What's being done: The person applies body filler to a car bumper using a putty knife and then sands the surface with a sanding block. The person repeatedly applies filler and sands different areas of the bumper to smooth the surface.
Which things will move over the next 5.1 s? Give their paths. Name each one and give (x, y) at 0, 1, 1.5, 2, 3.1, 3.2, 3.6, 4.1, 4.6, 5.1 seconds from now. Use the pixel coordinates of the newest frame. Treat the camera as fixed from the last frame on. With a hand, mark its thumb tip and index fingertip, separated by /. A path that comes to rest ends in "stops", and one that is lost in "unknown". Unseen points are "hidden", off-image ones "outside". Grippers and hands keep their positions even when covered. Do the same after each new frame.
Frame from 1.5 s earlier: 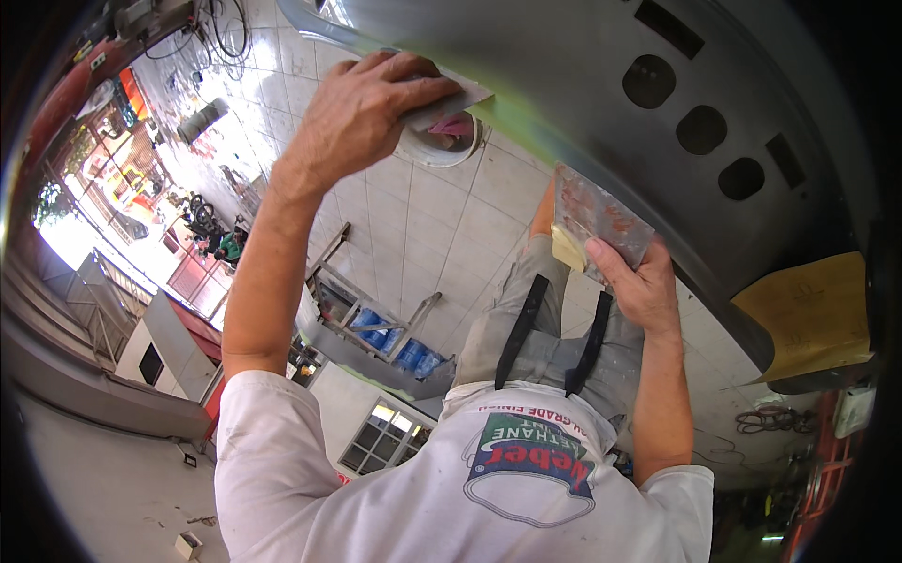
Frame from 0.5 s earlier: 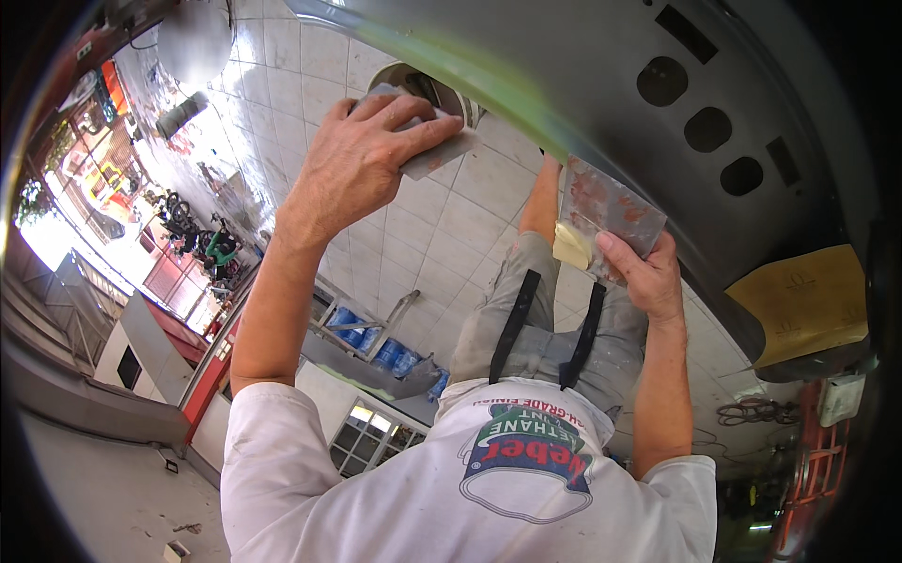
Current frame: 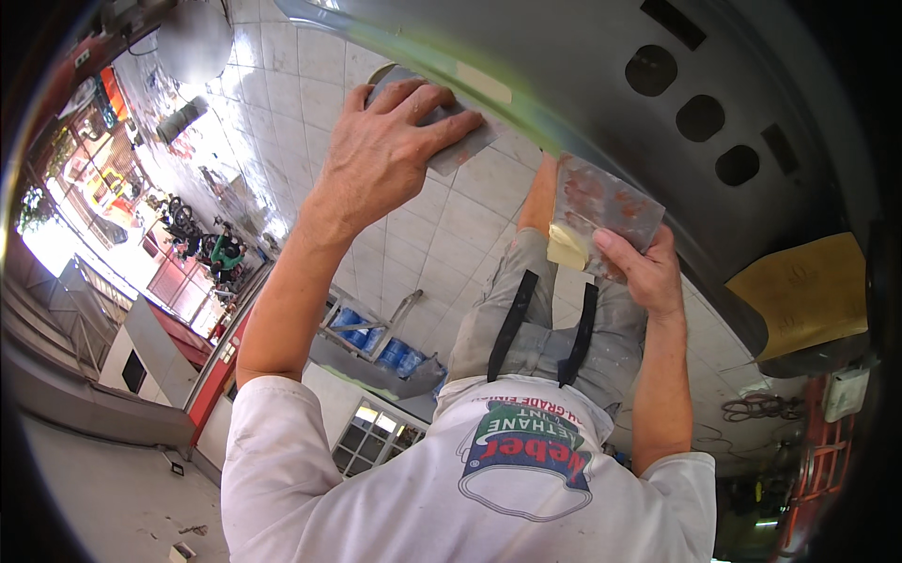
silver metal filler spreader: (434, 118) (444, 92) (397, 52) (420, 68) (450, 87) (446, 91) (461, 87) (457, 98) (459, 128) (480, 98)
left hand: (422, 130)/(476, 112) (397, 98)/(461, 69) (359, 64)/(405, 30) (367, 73)/(421, 49) (411, 91)/(461, 62) (418, 103)/(459, 74) (419, 88)/(477, 61) (415, 108)/(474, 82) (440, 139)/(495, 117) (440, 95)/(491, 77)
right hand: (596, 233)/(594, 228) (599, 238)/(594, 224) (605, 234)/(607, 218) (614, 244)/(616, 223) (609, 239)/(608, 221) (609, 241)/(608, 221) (609, 239)/(608, 219) (609, 244)/(607, 221) (609, 245)/(606, 221) (602, 243)/(601, 210)

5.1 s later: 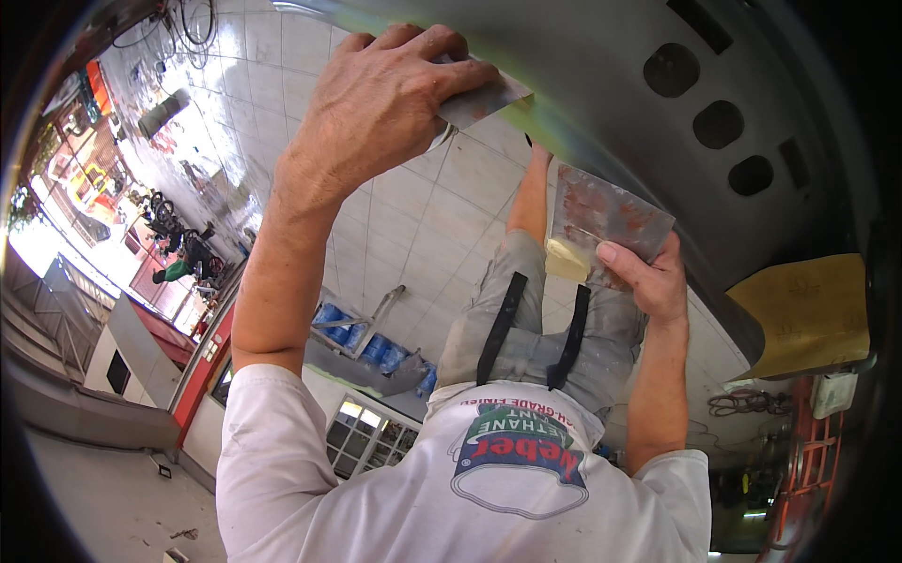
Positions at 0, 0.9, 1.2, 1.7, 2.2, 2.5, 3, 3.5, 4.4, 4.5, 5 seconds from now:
silver metal filler spreader: (472, 93) (394, 111) (444, 49) (444, 205) (404, 174) (457, 226) (436, 125) (469, 92) (466, 99) (460, 102) (458, 101)
rust-stained metal putty knife with yellow filler: (607, 225) (651, 226) (677, 227) (607, 204) (620, 206) (549, 155) (720, 237) (722, 252) (708, 256) stops
left hand: (428, 89)/(486, 70) (388, 139)/(418, 91) (393, 53)/(445, 15) (434, 224)/(470, 176) (424, 198)/(413, 154) (465, 252)/(474, 222) (448, 146)/(454, 116) (465, 115)/(485, 93) (464, 107)/(475, 85) (462, 112)/(473, 88) (461, 121)/(478, 97)
right hand: (600, 251)/(598, 216) (656, 256)/(655, 190) (686, 251)/(683, 192) (626, 228)/(620, 177) (640, 221)/(639, 176) (560, 194)/(571, 158) (738, 247)/(712, 197) (744, 264)/(718, 213) (733, 265)/(708, 215) stops

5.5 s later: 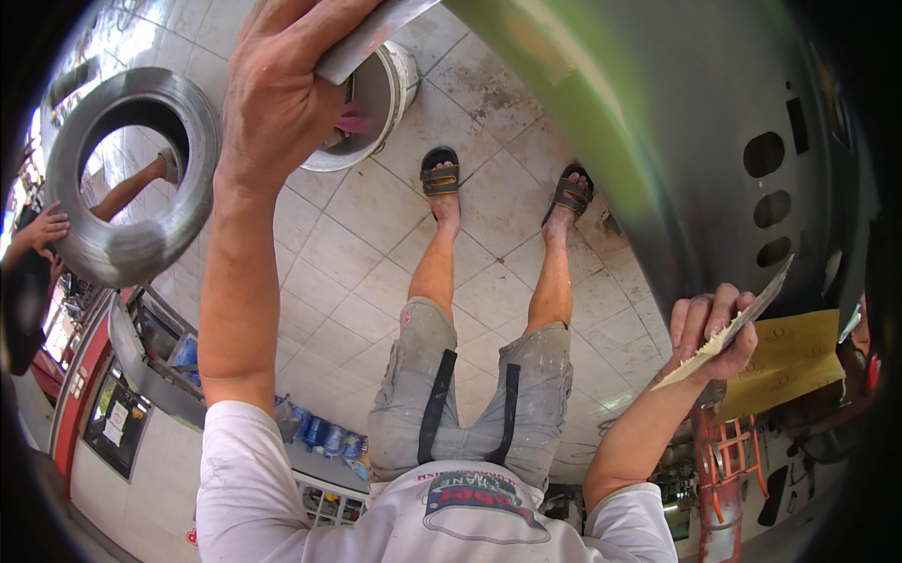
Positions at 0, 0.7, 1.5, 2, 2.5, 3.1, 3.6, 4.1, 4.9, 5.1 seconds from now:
silver metal filler spreader: (369, 31) (372, 83) outside (372, 307) hidden hidden hidden hidden hidden outside
rust-stained metal putty knife with yellow filler: (730, 328) (666, 349) (652, 323) (683, 385) hidden hidden hidden (831, 273) (849, 235) hidden
left hand: (386, 44)/outside (399, 129)/(435, 72) (334, 29)/outside (362, 320)/(397, 268) unknown
right hand: (748, 333)/(740, 281) (680, 370)/(668, 275) (683, 340)/(661, 283) (680, 422)/(669, 362) unknown

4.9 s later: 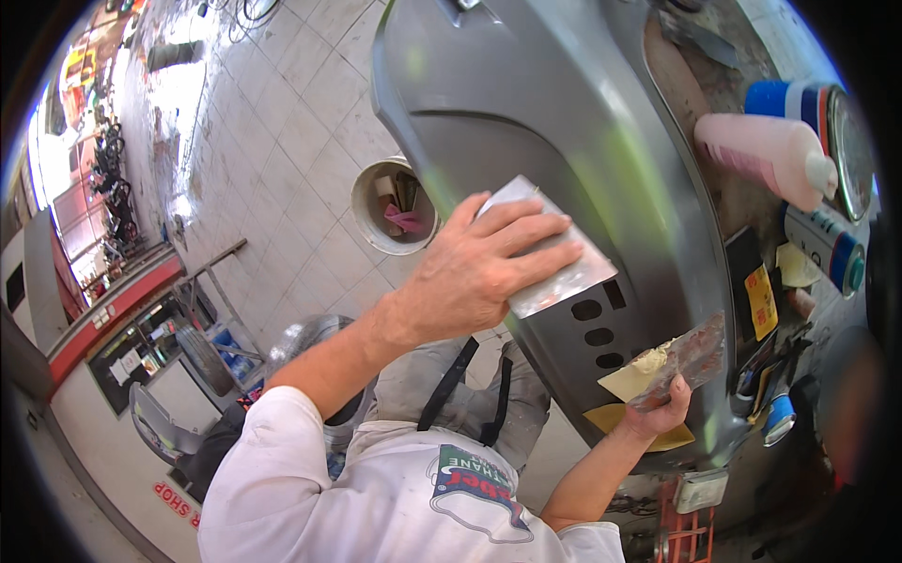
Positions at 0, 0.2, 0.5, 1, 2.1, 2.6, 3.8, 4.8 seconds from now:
silver metal filler spreader: (543, 246) (460, 241) (402, 147) (414, 92) (403, 113) (386, 144) (419, 22) outside
rust-stained metal putty knife with yellow filler: (669, 365) (687, 337) (712, 342) (721, 357) (704, 358) (707, 353) (512, 165) (385, 46)
left hand: (531, 281)/(572, 251) (454, 269)/(475, 235) (400, 168)/(414, 136) (411, 108)/(431, 85) (402, 138)/(409, 100) (390, 167)/(396, 125) (340, 76)/(416, 36) outside
right hand: (677, 385)/(678, 346) (696, 357)/(687, 322) (713, 359)/(712, 318) (719, 372)/(727, 334) (710, 372)/(709, 335) (716, 366)/(707, 335) (528, 183)/(532, 141) (380, 44)/(400, 44)

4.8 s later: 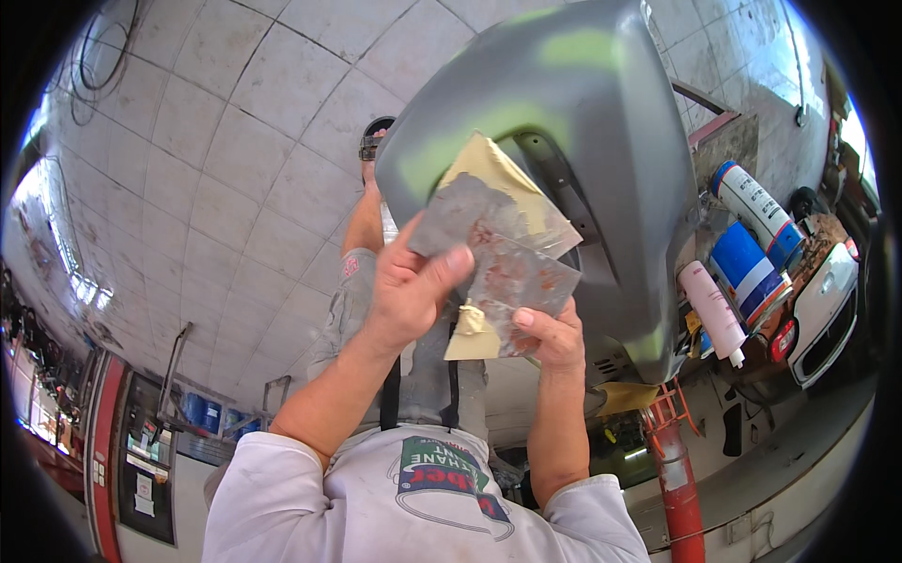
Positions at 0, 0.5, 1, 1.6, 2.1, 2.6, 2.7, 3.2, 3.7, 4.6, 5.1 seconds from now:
silver metal filler spreader: (490, 208) (440, 225) (467, 125) (496, 106) (491, 106) (537, 79) (559, 82) (561, 79) (522, 128) (580, 21) (594, 29)
rust-stained metal putty knife with yellow filler: (507, 296) (574, 261) (665, 298) (658, 320) (659, 320) (656, 321) (656, 321) (652, 317) (639, 291) (657, 337) (656, 337)
left hand: (445, 251)/(460, 192) (441, 270)/(469, 237) (436, 145)/(464, 122) (466, 133)/(496, 104) (468, 135)/(488, 115) (511, 99)/(531, 82) (540, 96)/(556, 80) (536, 104)/(551, 87) (489, 140)/(525, 126) (570, 57)/(607, 59) (578, 36)/(612, 53)
right hand: (522, 317)/(511, 279) (583, 277)/(572, 224) (674, 308)/(666, 273) (673, 314)/(673, 284) (673, 315)/(675, 284) (669, 316)/(668, 288) (668, 317)/(668, 288) (665, 316)/(664, 288) (653, 295)/(637, 268) (667, 328)/(674, 304) (663, 328)/(673, 305)

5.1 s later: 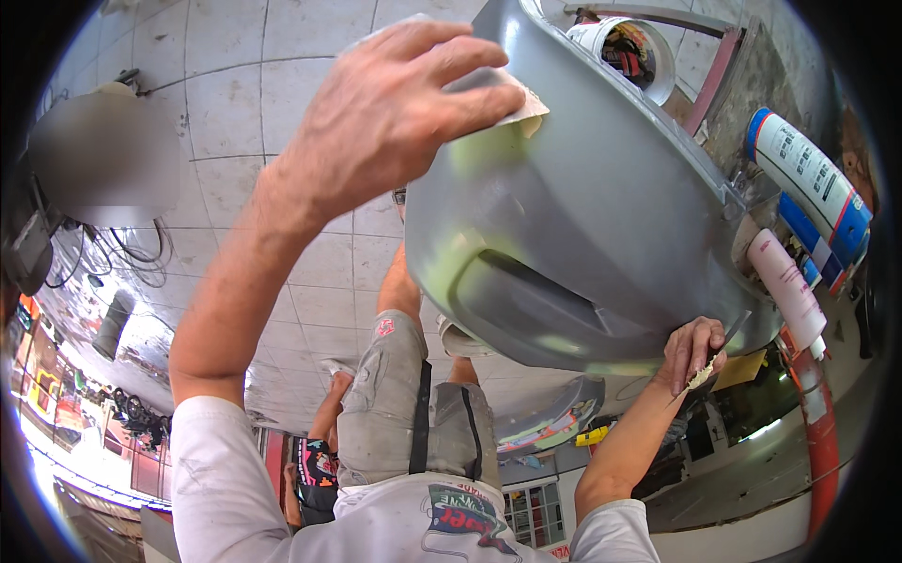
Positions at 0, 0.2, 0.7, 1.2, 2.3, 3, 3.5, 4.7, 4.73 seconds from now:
silver metal filler spreader: (472, 87) (485, 109) (440, 86) (449, 114) (449, 118) (455, 106) (478, 107) (417, 306) (421, 303)
rust-stained metal putty knife with yellow filler: (700, 377) (701, 374) (706, 373) (712, 369) (705, 377) (708, 376) (720, 371) (734, 366) (738, 357)
left hand: (461, 114)/(514, 103) (473, 146)/(528, 138) (421, 119)/(460, 79) (434, 143)/(462, 102) (441, 142)/(471, 117) (438, 120)/(461, 93) (458, 110)/(489, 94) (433, 320)/(433, 310) (432, 313)/(432, 304)
right hand: (714, 359)/(718, 340) (714, 359)/(716, 342) (716, 360)/(720, 341) (722, 355)/(723, 337) (713, 364)/(719, 343) (714, 368)/(723, 342) (737, 342)/(725, 341) (752, 326)/(720, 355) (751, 326)/(719, 357)

